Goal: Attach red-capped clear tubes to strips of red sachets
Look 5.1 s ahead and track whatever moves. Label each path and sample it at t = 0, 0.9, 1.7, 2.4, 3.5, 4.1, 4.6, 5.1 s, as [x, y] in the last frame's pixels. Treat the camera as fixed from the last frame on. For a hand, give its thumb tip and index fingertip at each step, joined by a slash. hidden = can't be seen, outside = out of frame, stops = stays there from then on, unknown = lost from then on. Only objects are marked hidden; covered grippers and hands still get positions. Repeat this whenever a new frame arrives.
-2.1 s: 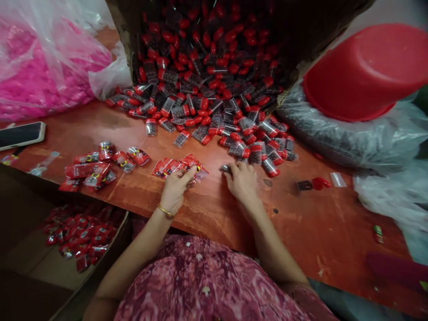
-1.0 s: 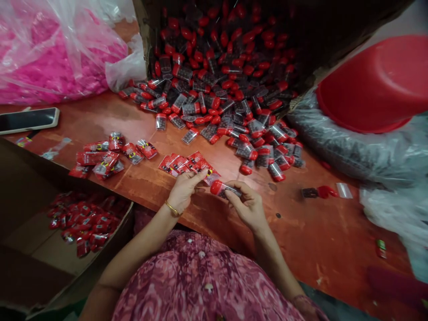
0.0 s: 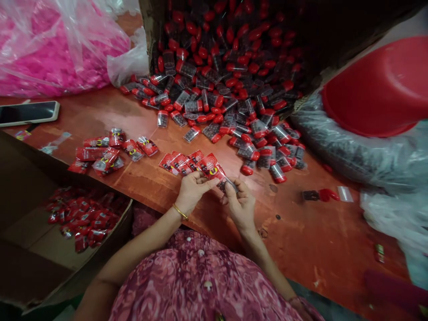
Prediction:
red-capped clear tube: [223, 181] [209, 172] [119, 174] stops
red printed sachet: [213, 169] [203, 167] [115, 176] stops
red-capped clear tube: [193, 134] [193, 134] [193, 134] [190, 133] [224, 164] [227, 166] [224, 167] [226, 187]
left hand: [222, 180]/[216, 174] [216, 173]/[213, 177] [174, 171]/[174, 160] [184, 169]/[179, 156] [183, 158]/[185, 156] [197, 170]/[196, 178] [199, 164]/[195, 169] [203, 165]/[199, 173]
right hand: [227, 183]/[223, 181] [213, 179]/[216, 182] [187, 177]/[201, 157] [187, 154]/[183, 143] [213, 169]/[207, 170] [209, 167]/[205, 176] [211, 171]/[222, 163] [232, 191]/[226, 188]

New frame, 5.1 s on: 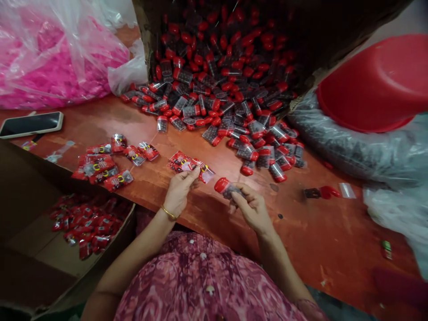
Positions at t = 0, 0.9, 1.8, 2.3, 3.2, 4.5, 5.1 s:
red-capped clear tube: [226, 188] [215, 182] [206, 178] hidden hidden hidden hidden
red printed sachet: [203, 171] [206, 171] [198, 170] [116, 181] hidden hidden hidden
red-capped clear tube: [247, 168] [247, 168] [247, 168] [237, 173] [219, 183] [225, 177] [232, 183]
left hand: [203, 167]/[199, 176] [215, 178]/[210, 175] [211, 174]/[212, 182] [129, 161]/[139, 166] [184, 164]/[187, 162] [202, 169]/[193, 183] [204, 168]/[200, 174]
right hand: [232, 192]/[226, 189] [221, 186]/[216, 184] [207, 185]/[210, 186] [234, 167]/[235, 161] [228, 185]/[214, 177] [217, 179]/[218, 173] [230, 183]/[229, 185]

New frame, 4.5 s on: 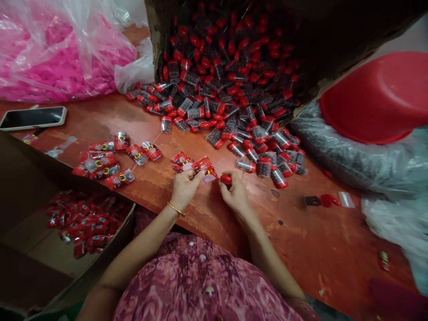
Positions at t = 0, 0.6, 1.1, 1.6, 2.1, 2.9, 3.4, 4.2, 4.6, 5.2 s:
red-capped clear tube: [227, 180] [234, 186] [232, 190] [235, 182] [233, 188] [230, 191] [227, 195] [227, 191] [226, 184] [216, 182]
red printed sachet: [205, 169] [205, 173] [210, 176] [215, 180] [208, 178] [214, 183] [211, 178] [210, 178] [211, 174] [206, 172]
left hand: [205, 171]/[195, 185] [208, 170]/[203, 176] [214, 174]/[210, 180] [218, 179]/[216, 184] [210, 172]/[206, 178] [211, 178]/[208, 180] [211, 174]/[206, 179] [222, 187]/[215, 182] [218, 180]/[218, 186] [218, 180]/[216, 185]
right hand: [219, 181]/[220, 176] [232, 186]/[230, 189] [236, 179]/[225, 187] [220, 183]/[228, 180] [239, 179]/[226, 182] [230, 193]/[229, 190] [225, 196]/[224, 192] [224, 190]/[223, 188] [222, 187]/[220, 183] [214, 186]/[216, 184]

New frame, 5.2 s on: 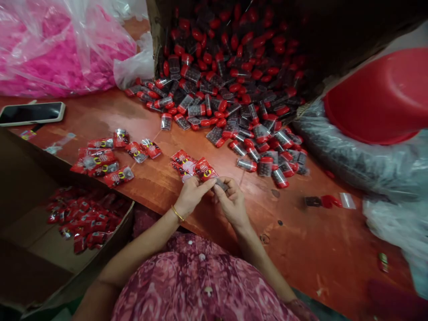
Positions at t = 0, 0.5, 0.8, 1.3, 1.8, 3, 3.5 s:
red-capped clear tube: [215, 182] [206, 178] hidden hidden hidden hidden hidden
red printed sachet: [206, 171] [199, 174] [134, 148] hidden hidden hidden hidden
red-capped clear tube: [246, 164] [246, 164] [247, 163] [238, 175] [237, 181] [241, 182] [241, 182]
left hand: [218, 180]/[216, 185] [212, 183]/[216, 185] [119, 159]/[133, 158] [169, 149]/[171, 146] [189, 162]/[186, 159] [206, 173]/[203, 180] [210, 170]/[203, 175]
right hand: [214, 186]/[216, 184] [206, 185]/[218, 182] [230, 169]/[234, 162] [235, 182]/[232, 180] [230, 184]/[230, 182] [215, 171]/[212, 181] [229, 182]/[243, 178]

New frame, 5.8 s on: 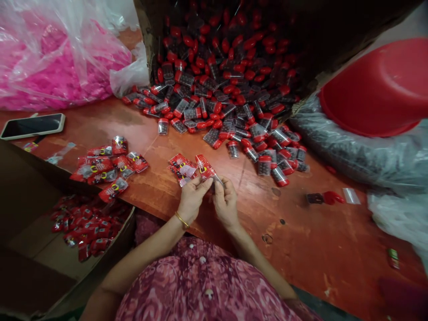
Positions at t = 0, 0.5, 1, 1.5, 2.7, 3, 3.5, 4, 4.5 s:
red-capped clear tube: [215, 177] [214, 182] [202, 178] hidden hidden hidden hidden hidden hidden
red printed sachet: [205, 168] [205, 170] [195, 171] [100, 183] hidden hidden hidden hidden hidden
red-capped clear tube: [232, 150] [232, 150] [232, 150] [237, 173] [233, 181] [233, 181] [228, 183] [223, 193] [220, 196]
red printed sachet: hidden hidden hidden hidden [203, 172] [195, 180] [196, 176] [200, 180] [201, 181]
left hand: [214, 178]/[213, 177] [213, 177]/[211, 183] [208, 175]/[206, 180] [164, 154]/[169, 155] [194, 172]/[199, 183] [201, 177]/[198, 179] [199, 170]/[196, 178] [200, 173]/[198, 182] [203, 177]/[200, 183]
right hand: [217, 182]/[213, 181] [214, 183]/[215, 181] [206, 183]/[208, 183] [236, 175]/[240, 166] [212, 169]/[209, 179] [208, 182]/[201, 186] [226, 189]/[229, 181] [225, 203]/[229, 187] [221, 203]/[224, 188]

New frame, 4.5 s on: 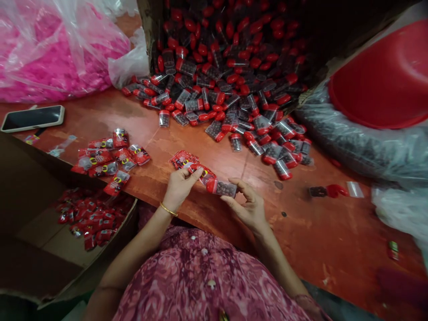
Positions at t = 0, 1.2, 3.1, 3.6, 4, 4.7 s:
red-capped clear tube: [222, 188] [208, 171] hidden hidden hidden hidden
red printed sachet: [203, 174] [198, 165] hidden hidden hidden hidden
red-capped clear tube: [235, 143] [235, 143] [235, 143] [235, 143] [232, 172] [220, 185]
red printed sachet: hidden hidden [198, 161] [200, 171] [204, 166] [209, 172]
left hand: [205, 170]/[202, 175] [211, 166]/[210, 171] [197, 170]/[195, 165] [201, 167]/[198, 171] [205, 164]/[202, 168] [212, 170]/[209, 174]
right hand: [223, 196]/[226, 180] [205, 180]/[208, 171] [206, 164]/[202, 174] [216, 173]/[208, 173] [234, 179]/[229, 174] [222, 190]/[221, 196]

